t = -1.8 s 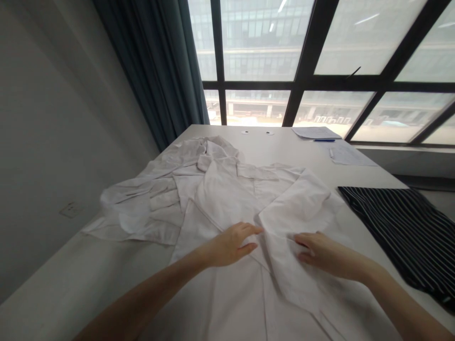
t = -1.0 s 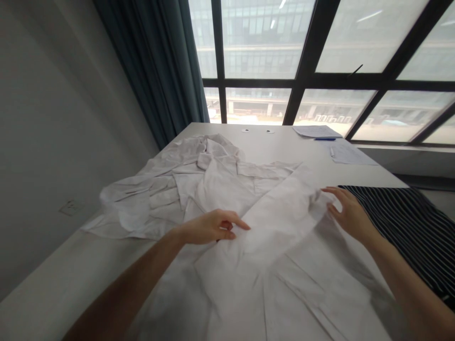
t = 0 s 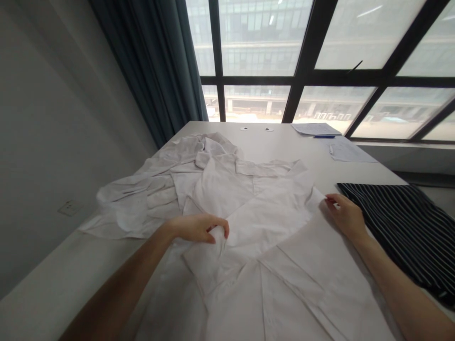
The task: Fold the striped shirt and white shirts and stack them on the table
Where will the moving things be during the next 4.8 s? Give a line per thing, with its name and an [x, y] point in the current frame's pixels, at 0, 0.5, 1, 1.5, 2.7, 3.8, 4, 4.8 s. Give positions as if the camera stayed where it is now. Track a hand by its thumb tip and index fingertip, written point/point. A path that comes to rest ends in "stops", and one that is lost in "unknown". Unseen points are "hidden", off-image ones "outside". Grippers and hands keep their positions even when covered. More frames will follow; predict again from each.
left hand: [213, 243]/[225, 239] [213, 244]/[218, 240] [218, 245]/[220, 241] [216, 241]/[223, 239] [248, 236]/[252, 235] [247, 242]/[256, 225] [247, 242]/[255, 224] [262, 285]/[276, 259]
right hand: [329, 201]/[325, 198] [328, 205]/[321, 204] [316, 211]/[314, 214] [263, 260]/[258, 258] [273, 247]/[269, 236] outside/[224, 336] [261, 240]/[255, 244] [284, 180]/[285, 173]

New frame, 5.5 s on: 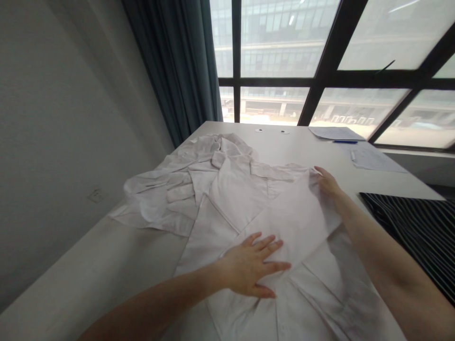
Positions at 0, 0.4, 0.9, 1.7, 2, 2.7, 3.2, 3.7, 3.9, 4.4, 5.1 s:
left hand: [276, 300]/[289, 265] [275, 296]/[275, 266] [275, 287]/[271, 271] [269, 252]/[279, 255] [269, 251]/[276, 257] [277, 307]/[269, 280] [271, 288]/[269, 272] [266, 296]/[265, 274] [264, 303]/[263, 280] [273, 270]/[276, 262] [272, 290]/[288, 267]
right hand: [316, 172]/[313, 167] [309, 202]/[302, 193] [315, 199]/[312, 189] [346, 213]/[333, 198] [345, 208]/[334, 198] [348, 210]/[337, 197] [309, 206]/[305, 195] [314, 203]/[311, 193] [314, 202]/[313, 194] [312, 203]/[306, 195] [303, 205]/[301, 193]

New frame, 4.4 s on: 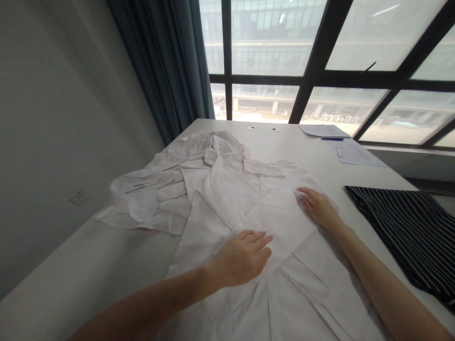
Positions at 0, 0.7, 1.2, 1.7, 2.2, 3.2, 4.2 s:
left hand: [266, 263]/[268, 255] [264, 281]/[279, 258] [240, 335]/[261, 292] [212, 254]/[212, 255] [212, 256]/[216, 258] [227, 289]/[246, 268] [228, 301]/[249, 278]
right hand: [302, 198]/[296, 190] [293, 200]/[291, 188] [300, 195]/[299, 186] [259, 296]/[246, 287] [244, 308]/[245, 296] [263, 247]/[252, 232] [280, 187]/[285, 177]

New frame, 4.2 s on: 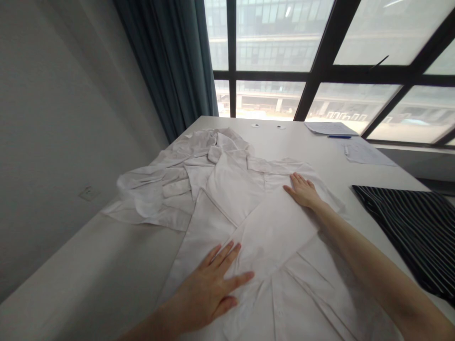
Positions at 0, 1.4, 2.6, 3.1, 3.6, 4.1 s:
left hand: [232, 297]/[254, 275] [261, 266]/[267, 234] [263, 296]/[281, 268] [252, 317]/[273, 283] [257, 306]/[273, 279] [251, 339]/[274, 295]
right hand: [285, 185]/[290, 175] [274, 207]/[273, 192] [282, 222]/[275, 204] [315, 206]/[312, 192] [287, 238]/[277, 218] [305, 223]/[300, 204]

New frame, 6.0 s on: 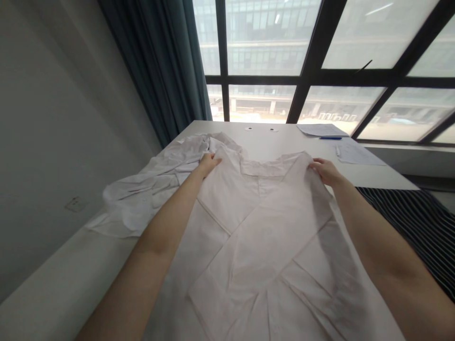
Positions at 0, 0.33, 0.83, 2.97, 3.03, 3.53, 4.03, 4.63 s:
white collared shirt: [265, 249] [267, 245] [278, 283] [279, 305] stops
left hand: [223, 160]/[222, 158] [216, 145]/[215, 142] [182, 239]/[183, 237] [178, 306]/[183, 294] [181, 301]/[186, 286] [185, 303]/[192, 274] [190, 280]/[196, 255] [191, 247]/[191, 235]
right hand: [306, 164]/[307, 162] [326, 143]/[326, 140] [402, 255]/[391, 247] unknown

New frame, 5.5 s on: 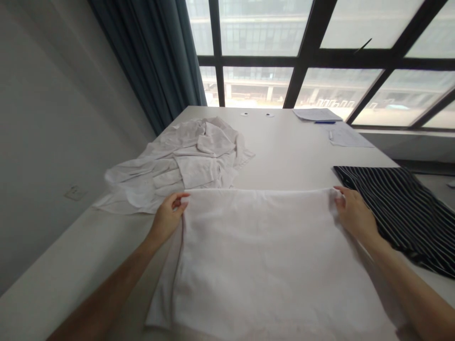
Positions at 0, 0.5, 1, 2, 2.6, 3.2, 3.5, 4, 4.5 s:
white collared shirt: [269, 257] [269, 256] [268, 257] [268, 254] [268, 242] stops
left hand: [188, 203]/[189, 196] [187, 205]/[188, 195] [186, 206]/[189, 194] [213, 190]/[211, 189] [209, 177]/[203, 182] [251, 210]/[253, 192] [231, 205]/[234, 188] [209, 186]/[212, 179] [208, 177]/[200, 182]
right hand: [337, 198]/[334, 188] [340, 199]/[336, 192] [340, 202]/[330, 194] [318, 192]/[321, 193] [329, 183]/[331, 184] [271, 203]/[266, 188] [289, 201]/[287, 186] [318, 190]/[316, 185] [327, 185]/[330, 188]

